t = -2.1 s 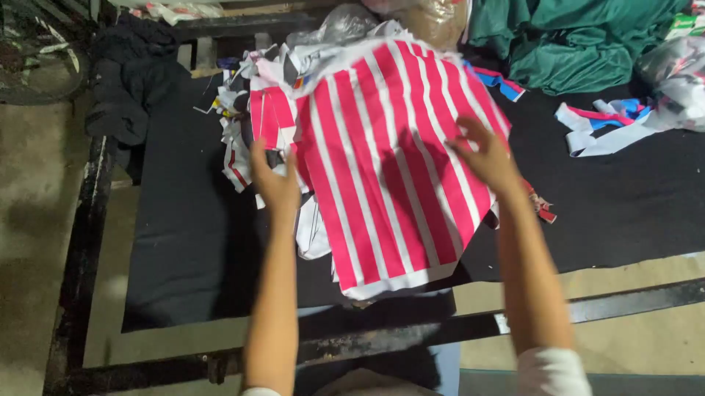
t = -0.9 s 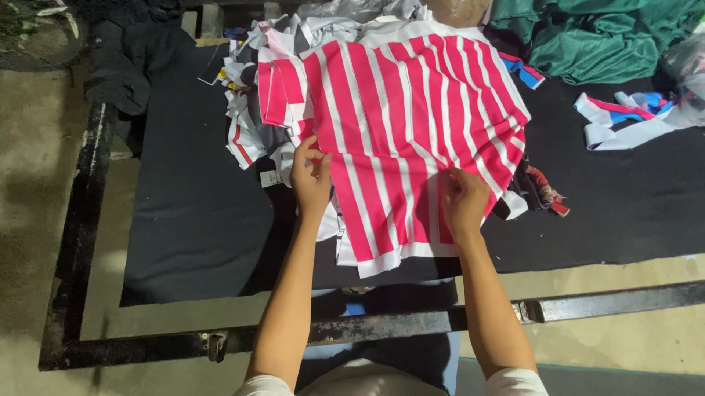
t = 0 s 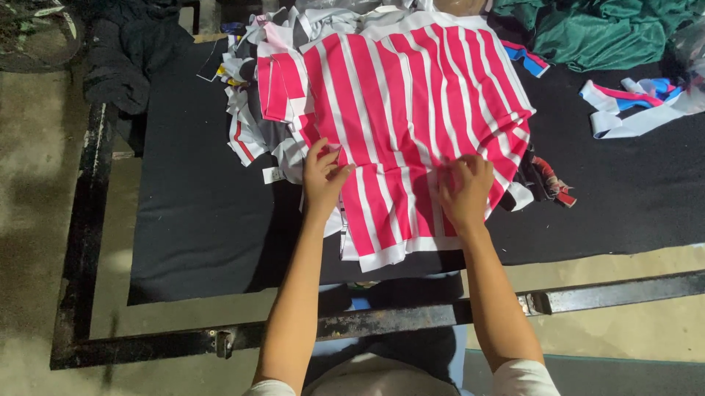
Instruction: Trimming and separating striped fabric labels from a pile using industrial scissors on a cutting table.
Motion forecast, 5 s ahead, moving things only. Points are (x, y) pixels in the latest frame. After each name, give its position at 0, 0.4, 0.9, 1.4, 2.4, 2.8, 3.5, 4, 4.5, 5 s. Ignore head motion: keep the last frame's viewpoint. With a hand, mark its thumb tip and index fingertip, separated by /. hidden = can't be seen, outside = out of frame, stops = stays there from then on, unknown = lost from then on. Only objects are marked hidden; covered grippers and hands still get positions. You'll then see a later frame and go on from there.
pink and white striped fabric: (410, 141) (406, 156) (415, 182) (417, 196) (435, 197) (406, 84) (406, 108) (411, 121) (412, 116) (406, 114)
large tailor's scissors: (532, 167) (532, 167) (532, 167) (532, 167) (532, 167) (532, 167) (532, 167) (528, 156) (530, 166) (515, 169)
left hand: (353, 167)/(324, 138) (336, 160)/(312, 142) (358, 164)/(337, 138) (364, 179)/(355, 174) (358, 196)/(354, 166) (330, 53)/(272, 8) (356, 172)/(327, 144) (356, 163)/(351, 159) (389, 189)/(385, 175) (374, 167)/(363, 175)
right hand: (441, 174)/(447, 169) (417, 188)/(420, 186) (433, 193)/(435, 182) (439, 178)/(444, 173) (532, 129)/(521, 123) (484, 17)/outside (449, 157)/(460, 147) (519, 180)/(529, 178) (499, 184)/(516, 188) (501, 171)/(496, 175)

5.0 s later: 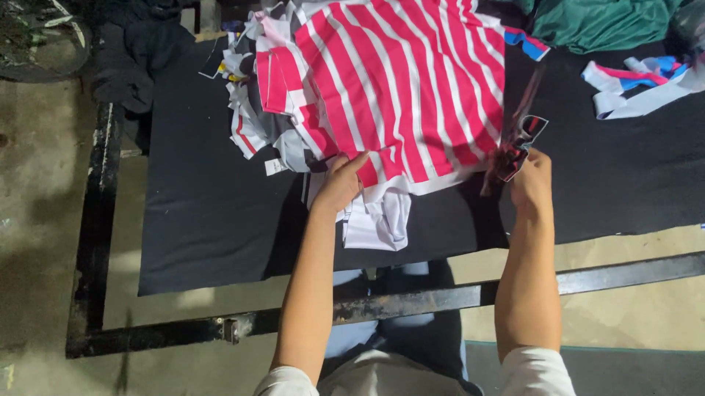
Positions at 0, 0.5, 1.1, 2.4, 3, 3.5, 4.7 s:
pink and white striped fabric: (405, 90) (393, 83) (401, 82) (407, 85) stops
large tailor's scissors: (514, 134) (470, 131) (440, 264) (407, 221) (410, 230) (412, 248) (437, 250)
left hand: (375, 145)/(365, 155) (368, 142)/(365, 143) (381, 156)/(366, 128) (390, 163)/(368, 126) (393, 182)/(389, 151) (380, 154)/(383, 162) (386, 157)/(378, 158)
right hand: (505, 149)/(500, 153) (467, 167)/(443, 195) (459, 321)/(447, 338) (414, 280)/(406, 279) (414, 290)/(419, 290) (432, 313)/(420, 296) (426, 309)/(439, 310)

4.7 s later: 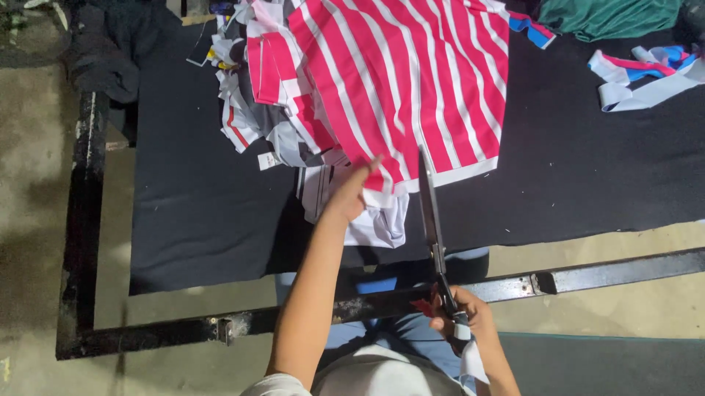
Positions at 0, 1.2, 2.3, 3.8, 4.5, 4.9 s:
pink and white striped fabric: (408, 86) (415, 47) (402, 56) stops
large tailor's scissors: (438, 259) (415, 183) (393, 185) stops
left hand: (384, 157)/(376, 157) (336, 31)/(333, 31) (355, 106)/(351, 98) (366, 127)/(351, 92) (364, 126)/(343, 89) (363, 126)/(341, 90)
right hand: (426, 315)/(439, 314) (472, 225)/(411, 224) (411, 235)/(403, 243) (407, 231)/(415, 233) stops

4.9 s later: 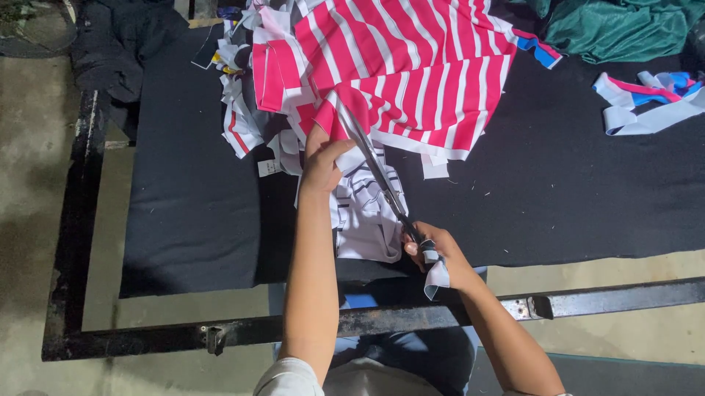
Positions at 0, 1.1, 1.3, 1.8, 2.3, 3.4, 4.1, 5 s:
left hand: (360, 141)/(340, 103) (365, 147)/(350, 107) (372, 154)/(359, 115) (378, 154)/(363, 120) (377, 150)/(359, 117) (372, 150)/(356, 114) stops

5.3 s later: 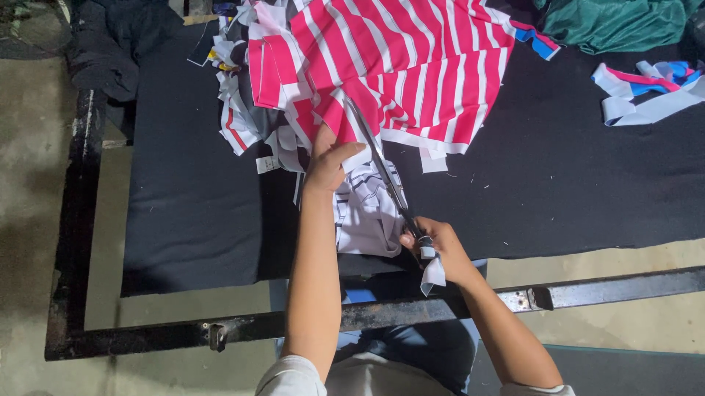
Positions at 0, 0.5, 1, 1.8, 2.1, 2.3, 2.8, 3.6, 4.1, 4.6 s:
pink and white striped fabric: (403, 68) (398, 65) (395, 68) (397, 135) (403, 153) (432, 136) (465, 151) (551, 145) (550, 150) (527, 166)
large tailor's scissors: (395, 196) (506, 195) (525, 173) stops
left hand: (367, 146)/(349, 108) (371, 150)/(356, 109) (374, 134)/(369, 154) (338, 126)/(330, 113) (352, 116)/(298, 81) (402, 167)/(418, 132) (431, 194)/(465, 179) (452, 241)/(460, 189) (351, 160)/(373, 130) (384, 162)/(397, 165)
right hand: (400, 235)/(412, 246) (497, 251)/(498, 243) (510, 193)/(527, 185) (374, 276)/(391, 277) (379, 266)/(373, 262) (425, 179)/(424, 165) (517, 147)/(517, 145) (636, 152)/(620, 105) (685, 136)/(674, 84) (607, 173)/(623, 137)

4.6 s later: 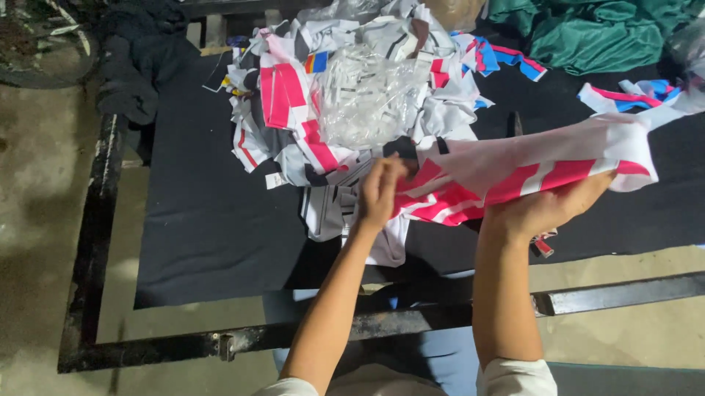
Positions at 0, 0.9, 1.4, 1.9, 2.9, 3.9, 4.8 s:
pink and white striped fabric: (523, 167) (498, 179) (489, 62) (385, 106) (401, 113) (410, 115) (415, 122)
large tailor's scissors: (531, 225) (531, 225) (531, 225) (531, 225) (531, 225) (531, 225) (516, 176)
left hand: (392, 169)/(404, 173) (438, 209)/(438, 183) (405, 117)/(389, 104) (343, 119)/(324, 131) (357, 92)/(347, 74) (354, 161)/(325, 154) (353, 166)/(336, 156)
right hand: (595, 170)/(606, 138) (513, 203)/(507, 193) (463, 9)/outside (442, 124)/(460, 100) (472, 143)/(490, 122) (522, 137)/(522, 122) (509, 198)/(514, 194)

